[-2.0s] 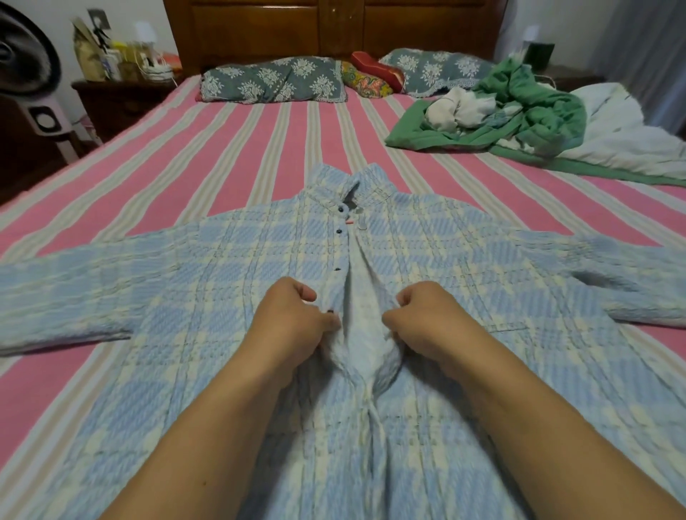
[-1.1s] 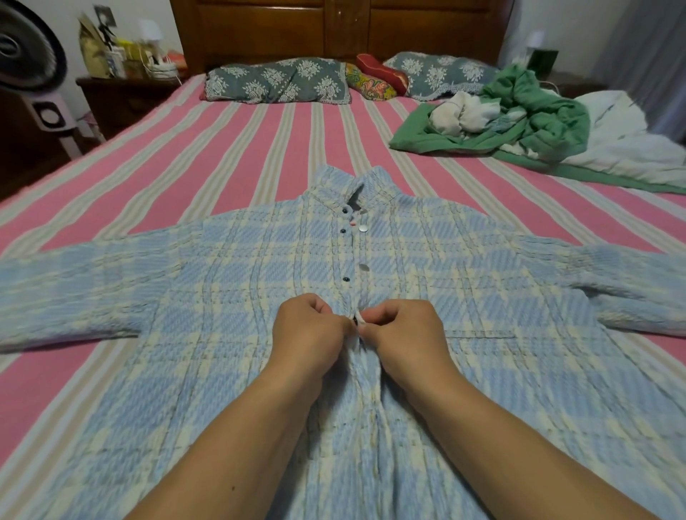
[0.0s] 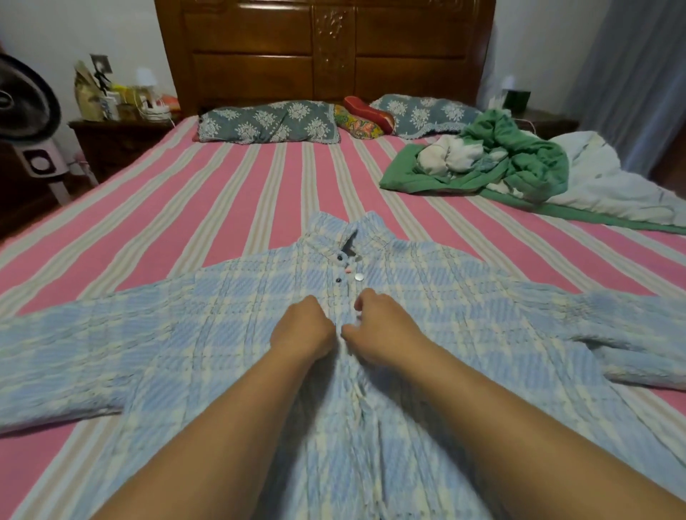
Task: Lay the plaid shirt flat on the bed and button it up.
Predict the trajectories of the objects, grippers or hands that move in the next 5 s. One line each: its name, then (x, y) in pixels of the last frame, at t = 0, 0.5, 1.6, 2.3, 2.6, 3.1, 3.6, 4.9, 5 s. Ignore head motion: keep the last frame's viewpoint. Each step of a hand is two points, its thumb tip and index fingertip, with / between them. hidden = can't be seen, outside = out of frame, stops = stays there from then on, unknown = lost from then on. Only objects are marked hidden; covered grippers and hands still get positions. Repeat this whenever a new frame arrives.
light blue plaid shirt: (348, 386) (357, 378) (345, 385) (346, 385) (344, 389) (342, 393) (346, 367) (345, 344) (342, 344)
left hand: (325, 323)/(321, 322) (356, 333)/(312, 334) (335, 320)/(340, 329) (330, 324)/(335, 326) (329, 326)/(333, 327) (325, 334)/(333, 333) (311, 289)/(311, 296) (327, 267)/(316, 280) (335, 261)/(319, 277)
right hand: (341, 326)/(358, 310) (364, 333)/(381, 339) (345, 319)/(342, 328) (343, 322)/(341, 334) (344, 322)/(341, 332) (340, 329)/(342, 338) (359, 255)/(364, 266) (350, 259)/(350, 258) (348, 255)/(346, 252)

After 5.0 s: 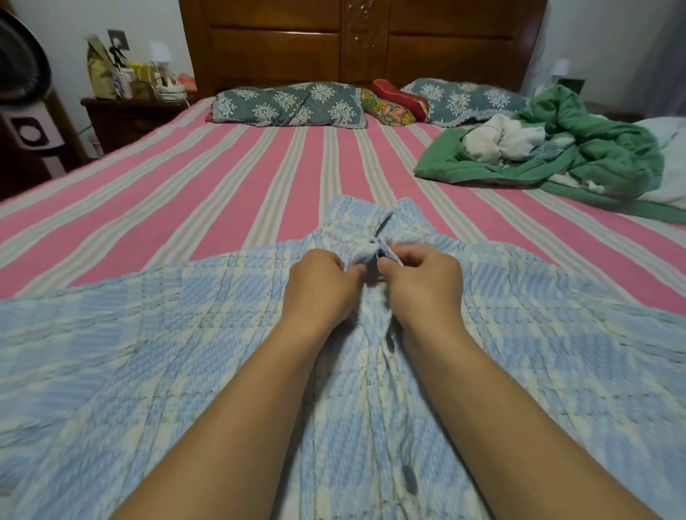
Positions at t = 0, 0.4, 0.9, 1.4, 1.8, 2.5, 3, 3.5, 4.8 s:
light blue plaid shirt: (370, 386) (364, 388) (363, 386) (371, 383) (372, 371) (375, 359) (377, 360) (379, 368) (380, 374)
left hand: (364, 263)/(340, 286) (354, 294)/(350, 298) (345, 296)/(350, 294) (351, 273)/(335, 292) (354, 276)/(336, 295) (369, 242)/(403, 227) (382, 265)/(371, 263) (373, 264)/(369, 276) (380, 267)/(362, 273)
right hand: (383, 256)/(381, 252) (360, 281)/(363, 281) (371, 293)/(357, 286) (445, 213)/(415, 194) (411, 236)/(398, 196) (401, 272)/(399, 252) (398, 266)/(391, 256) (381, 269)/(378, 256) (397, 266)/(375, 250)

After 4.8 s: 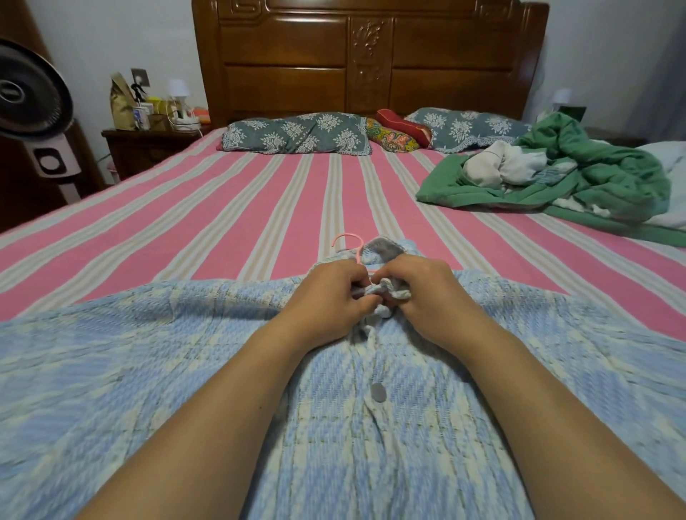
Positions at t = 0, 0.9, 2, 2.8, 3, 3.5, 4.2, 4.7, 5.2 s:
light blue plaid shirt: (375, 407) outside hidden hidden hidden hidden hidden hidden hidden
left hand: (377, 293)/(357, 300) outside/(509, 448) unknown
right hand: (394, 292)/(371, 275) outside/(685, 367) unknown

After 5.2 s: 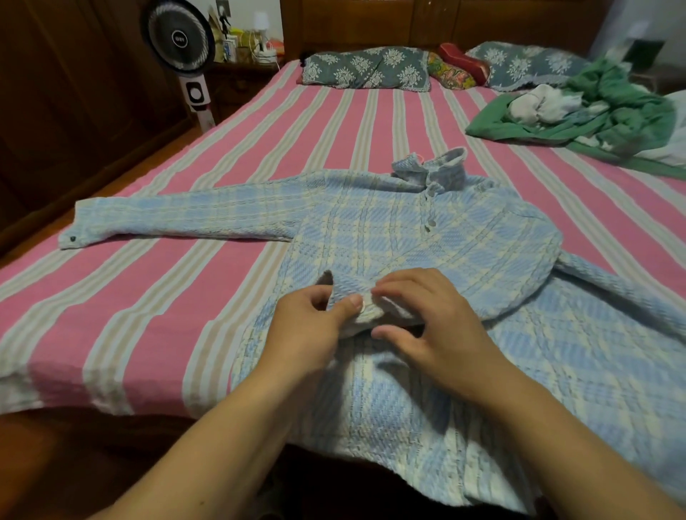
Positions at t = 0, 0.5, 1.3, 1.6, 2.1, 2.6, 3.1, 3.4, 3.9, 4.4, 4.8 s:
light blue plaid shirt: (413, 261) (407, 265) (406, 271) (409, 273) (410, 274) (412, 275) (411, 275) (411, 270) (411, 273) (411, 280) (379, 289)
left hand: (369, 290)/(358, 292) (374, 300)/(363, 301) (366, 294)/(335, 306) (357, 304)/(326, 309) (342, 333)/(332, 312) (364, 310)/(332, 304) (359, 323)/(324, 310) (346, 322)/(320, 315) (344, 330)/(321, 315) (336, 328)/(338, 320) (147, 247)/(148, 247)
right hand: (376, 321)/(375, 293) (374, 310)/(375, 309) (371, 317)/(362, 308) (374, 320)/(363, 313) (383, 313)/(364, 307) (378, 317)/(366, 310) (381, 318)/(369, 311) (371, 300)/(367, 297) (358, 321)/(357, 317) (354, 320)/(362, 328) (239, 229)/(244, 230)

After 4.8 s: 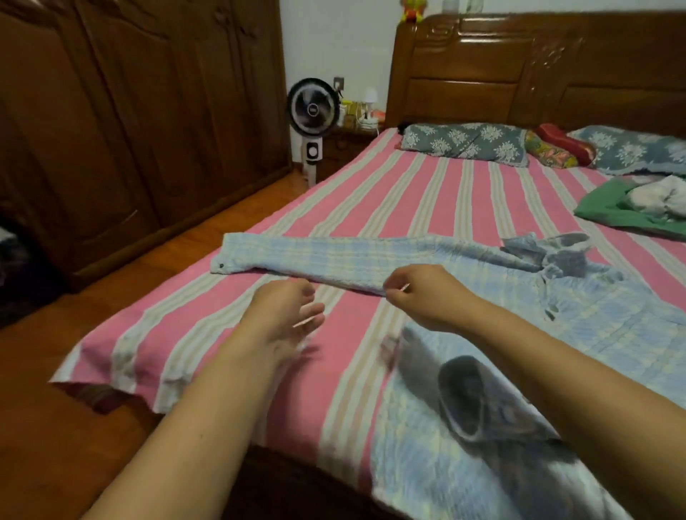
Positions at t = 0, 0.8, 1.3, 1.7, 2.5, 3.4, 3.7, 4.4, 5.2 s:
light blue plaid shirt: (525, 375) (603, 401) (618, 431) (626, 440) (581, 393) (576, 410) (575, 407) (604, 440) (525, 365)
left hand: (311, 292)/(314, 292) (591, 349)/(596, 334) (625, 502)/(663, 483) outside/(647, 403) (608, 458)/(603, 450) (567, 449)/(572, 459) (558, 449)/(583, 440) (580, 387)/(574, 402) (507, 273)/(497, 255)
right hand: (385, 288)/(384, 287) outside outside outside (630, 449)/(615, 435) (638, 463)/(653, 503) (625, 504)/(610, 469) outside (615, 279)/(615, 269)

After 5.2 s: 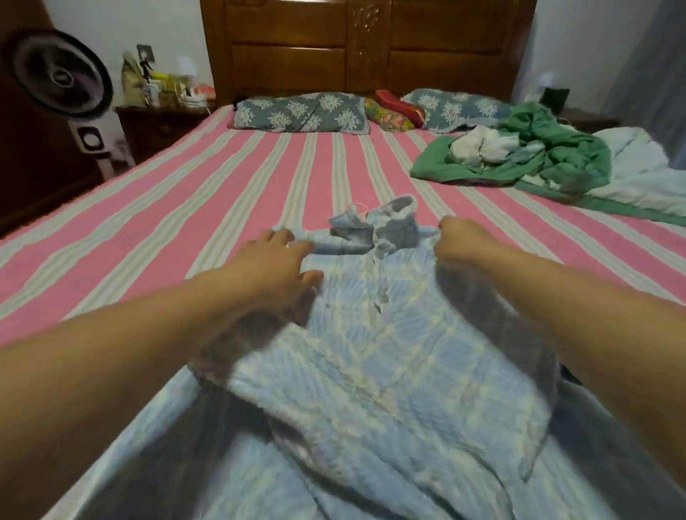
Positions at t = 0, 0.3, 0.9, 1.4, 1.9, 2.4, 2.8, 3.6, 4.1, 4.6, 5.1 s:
light blue plaid shirt: (375, 375) (369, 354) (396, 359) (420, 355) (409, 348) (410, 396) (410, 330) hidden hidden hidden hidden
pink clothes hanger: (364, 212) (364, 212) (400, 268) (405, 252) (407, 255) (396, 281) (414, 228) outside hidden hidden hidden
left hand: (320, 270)/(311, 246) (309, 277)/(303, 260) (341, 282)/(340, 269) (316, 263)/(330, 263) (333, 246)/(344, 256) (337, 286)/(316, 267) (342, 266)/(318, 250) outside unknown
right hand: (443, 246)/(443, 233) (413, 249)/(424, 242) (506, 291)/(493, 265) (488, 261)/(478, 244) (478, 237)/(443, 259) (451, 291)/(475, 283) (499, 268)/(467, 227) outside unknown

